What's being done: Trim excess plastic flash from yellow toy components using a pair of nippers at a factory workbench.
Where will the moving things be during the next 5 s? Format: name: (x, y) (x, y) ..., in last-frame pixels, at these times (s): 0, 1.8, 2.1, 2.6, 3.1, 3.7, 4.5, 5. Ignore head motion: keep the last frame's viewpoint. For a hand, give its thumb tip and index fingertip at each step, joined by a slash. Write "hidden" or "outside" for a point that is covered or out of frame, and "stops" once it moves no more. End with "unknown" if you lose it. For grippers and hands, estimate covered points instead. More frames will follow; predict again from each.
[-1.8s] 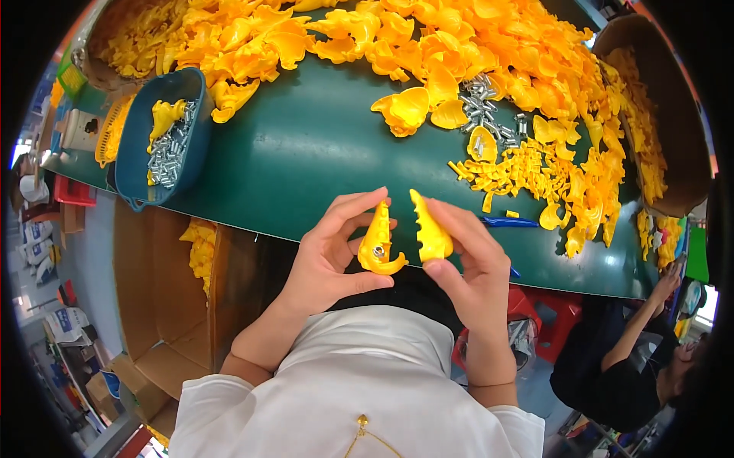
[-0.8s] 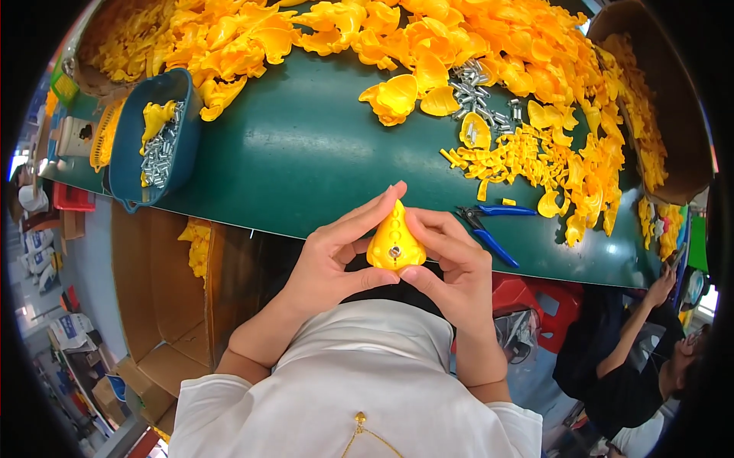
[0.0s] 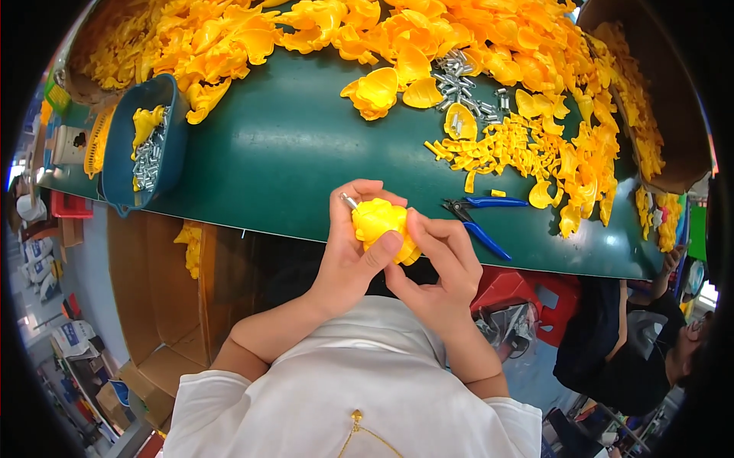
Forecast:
yellow toy shell half with metal pin: (376, 222) (305, 219) (205, 247) hidden hidden hidden hidden hidden
yellow toy shell half: (388, 229) (315, 227) (212, 252) hidden hidden hidden hidden hidden
yellow toy shell half: hidden hidden hidden (201, 93) (260, 117) (371, 185) (375, 201) (369, 204)
left hand: (398, 236)/(382, 190) (306, 236)/(307, 210) (208, 254)/(198, 232) (228, 129)/(208, 95) (252, 132)/(253, 125) (370, 221)/(381, 189) (381, 245)/(382, 213) (348, 233)/(368, 213)
right hand: (392, 259)/(408, 216) (319, 240)/(330, 211) (282, 251)/(275, 201) (463, 153)/(461, 145) (458, 118)/(474, 117) (461, 145)/(472, 139) (415, 216)/(411, 208) (405, 209)/(406, 206)

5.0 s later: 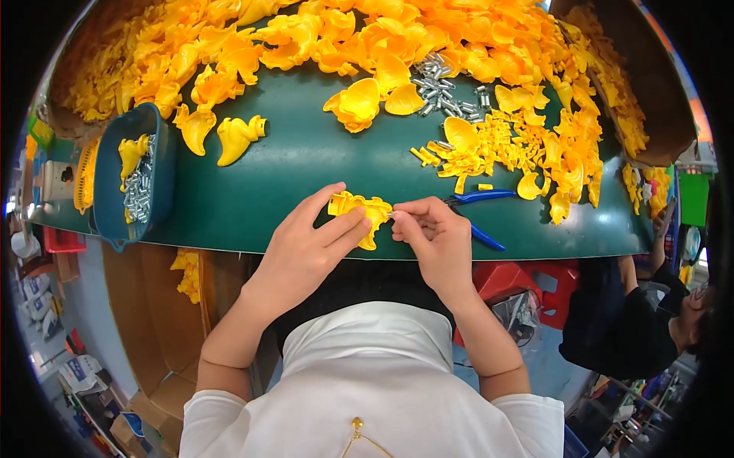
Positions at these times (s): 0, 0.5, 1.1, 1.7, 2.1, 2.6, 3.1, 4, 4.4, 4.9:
yellow toy shell half: (361, 214) (361, 214) (377, 214) (373, 217) (372, 216) (369, 208) (350, 216) (355, 224) (357, 223) (361, 228)
silver metal pin: (392, 214) (395, 208) (382, 185) (369, 188) (368, 187) (366, 184) (383, 214) hidden hidden (393, 240)
small yellow plastic insert: hidden hidden (423, 188) (385, 207) (385, 206) hidden hidden hidden hidden hidden
yellow curved plastic cover: (404, 101) (404, 101) (404, 101) (404, 101) (404, 101) (404, 101) (405, 106) (370, 218) (369, 220) (369, 224)
left hand: (343, 245)/(362, 223) (343, 243)/(361, 224) (362, 246)/(367, 230) (370, 245)/(375, 230) (370, 245)/(375, 230) (367, 242)/(371, 232) (340, 237)/(350, 222) (355, 257)/(362, 235) stops
right hand: (397, 216)/(398, 212) (420, 190)/(421, 185) (432, 203)/(430, 193) (399, 213)/(401, 205) (394, 215)/(395, 210) (394, 227)/(389, 209) (413, 109)/(411, 88) (375, 215)/(376, 207) (377, 221)/(380, 211) (389, 230)/(374, 201)

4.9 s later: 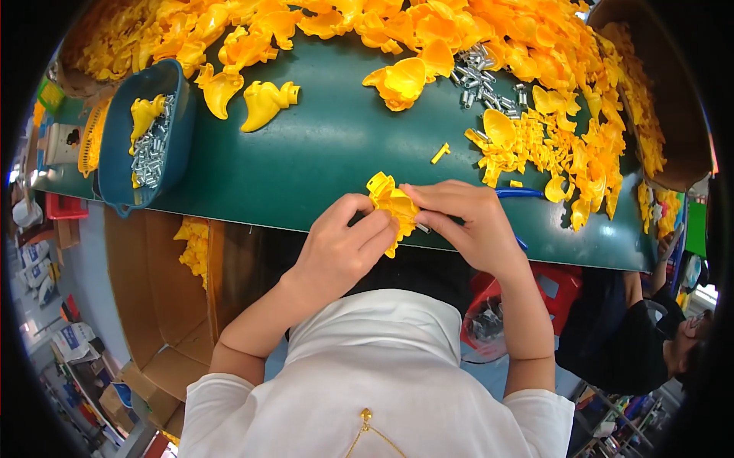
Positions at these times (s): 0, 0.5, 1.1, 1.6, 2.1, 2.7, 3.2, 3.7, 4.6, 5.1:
yellow toy shell half: (391, 211) (392, 215) (425, 239) (425, 224) (348, 199) (349, 204) (398, 221) (407, 222) (434, 208) (445, 210)
silver metal pin: (422, 227) (424, 215) (427, 198) (401, 192) (309, 175) (317, 198) (399, 247) (414, 244) (404, 184) (410, 181)
yellow curved plastic cover: (400, 207) (401, 208) (422, 232) (416, 229) (335, 206) (343, 219) hidden hidden hidden hidden
yellow toy shell half: hidden hidden (590, 167) (583, 138) (422, 199) (417, 187) (429, 223) (435, 223) (442, 222) (451, 223)
left hand: (377, 237)/(392, 223) (396, 254)/(390, 222) (399, 221)/(430, 206) (393, 216)/(420, 189) (311, 202)/(354, 152) (332, 223)/(345, 151) (400, 272)/(403, 175) (413, 272)/(413, 177) (439, 219)/(436, 166) (442, 235)/(431, 170)
right hand: (420, 215)/(408, 184) (418, 216)/(410, 187) (592, 164)/(595, 152) (579, 147)/(590, 127) (411, 217)/(411, 183) (411, 223)/(416, 181) (414, 259)/(427, 196) (420, 257)/(426, 198) (434, 254)/(458, 201) (444, 250)/(472, 193)

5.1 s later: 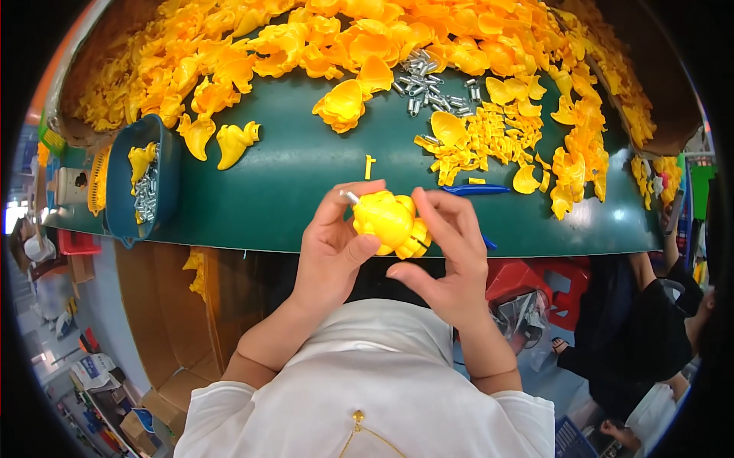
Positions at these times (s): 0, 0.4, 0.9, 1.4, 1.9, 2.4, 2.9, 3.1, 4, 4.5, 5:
yellow toy shell half: (388, 219) (376, 228) (381, 220) (378, 229) (184, 284) hidden hidden hidden hidden hidden hidden
silver metal pin: (350, 197) (328, 217) (361, 212) (413, 234) (195, 269) hidden hidden hidden hidden hidden hidden
yellow toy shell half: (396, 230) (382, 239) (387, 234) (381, 240) (188, 293) hidden hidden hidden hidden hidden hidden
yellow toy shell half: (235, 143) (235, 143) (235, 143) (235, 143) (235, 143) (236, 140) (337, 203) (336, 198) (353, 216) stops
yellow curved plastic cover: hidden hidden hidden hidden hidden hidden (379, 84) (379, 124) (383, 204) (371, 215) (363, 214)
left hand: (381, 243)/(373, 183) (362, 271)/(354, 200) (334, 224)/(359, 186) (379, 243)/(374, 218) (162, 270)/(174, 266) (232, 162)/(236, 125) (341, 220)/(327, 209) (332, 226)/(332, 216) (358, 247)/(357, 234) (354, 243)/(361, 229) (353, 243)/(363, 229)
right hand: (397, 257)/(414, 198) (379, 270)/(402, 222) (389, 257)/(411, 205) (380, 252)/(388, 220) (427, 183)/(425, 164) (412, 151)/(415, 145) (366, 85)/(370, 76) (393, 124)/(391, 118) (400, 201)/(391, 182) (380, 215)/(376, 202) (378, 214)/(375, 204)

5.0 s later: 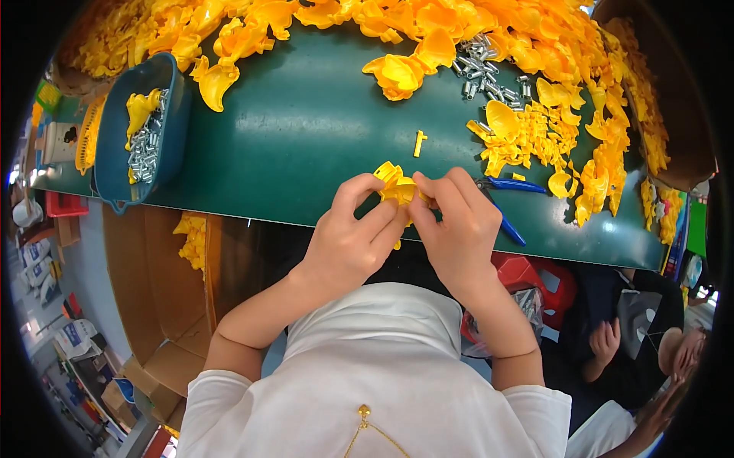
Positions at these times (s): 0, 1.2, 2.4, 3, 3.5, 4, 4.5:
yellow toy shell half: (393, 191) (397, 199) (416, 201) (416, 203) (414, 201) (439, 207) (434, 214)
yellow curved plastic cover: (406, 192) (406, 194) (413, 187) (412, 189) (404, 186) (427, 193) (423, 201)
silver metal pin: hidden hidden (445, 183) (433, 185) (419, 181) (445, 178) (449, 189)
left hand: (387, 222)/(402, 208) (394, 219)/(403, 208) (400, 222)/(414, 203) (398, 219)/(415, 204) (390, 217)/(412, 204) (416, 227)/(440, 211) (421, 215)/(421, 176)
right hand: (421, 194)/(423, 184) (433, 203)/(415, 176) (453, 187)/(445, 183) (439, 180)/(437, 182) (434, 181)/(435, 180) (554, 188)/(564, 181) (577, 170)/(587, 164)

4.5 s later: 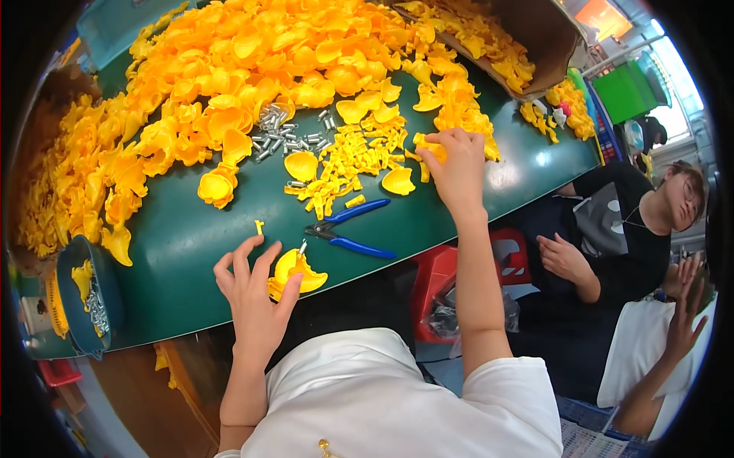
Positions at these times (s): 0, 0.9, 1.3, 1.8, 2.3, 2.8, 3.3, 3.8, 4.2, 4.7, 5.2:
yellow toy shell half: (295, 275) (260, 268) (240, 289) (238, 290) (254, 294) (221, 288) (260, 288) (267, 284) (266, 290) (266, 287) (262, 282)
yellow curved plastic cover: (287, 268) (250, 268) (231, 292) (235, 301) (224, 299) (214, 297) (250, 292) (256, 286) (256, 289) (258, 287) (249, 282)
silver metal pin: (303, 247) (243, 238) (217, 271) (214, 285) (261, 310) (190, 279) (235, 264) (244, 257) (250, 255) (251, 254) (237, 253)
yellow toy shell half: (434, 150) (363, 121) (290, 248) (299, 249) (257, 291) (273, 275) (281, 274) stops
small yellow plastic insert: hidden hidden hidden hidden hidden hidden hidden (270, 249) (267, 264) (265, 261) (263, 255)
left hand: (292, 280)/(274, 251) (230, 263)/(252, 234) (220, 294)/(232, 259) (217, 304)/(225, 261) (277, 327)/(240, 258) (191, 299)/(213, 258) (222, 283)/(258, 260) (227, 277)/(267, 260) (228, 277)/(269, 268) (229, 276)/(270, 267) (221, 276)/(257, 263)
right hand: (424, 152)/(432, 139) (380, 119)/(376, 104) (314, 257)/(291, 244) (320, 271)/(296, 235) (274, 317)/(259, 263) (294, 291)/(280, 250) (326, 206)/(331, 197) (291, 253)/(285, 245) (282, 270)/(274, 266) (285, 269)/(273, 265) (294, 267)/(273, 250)

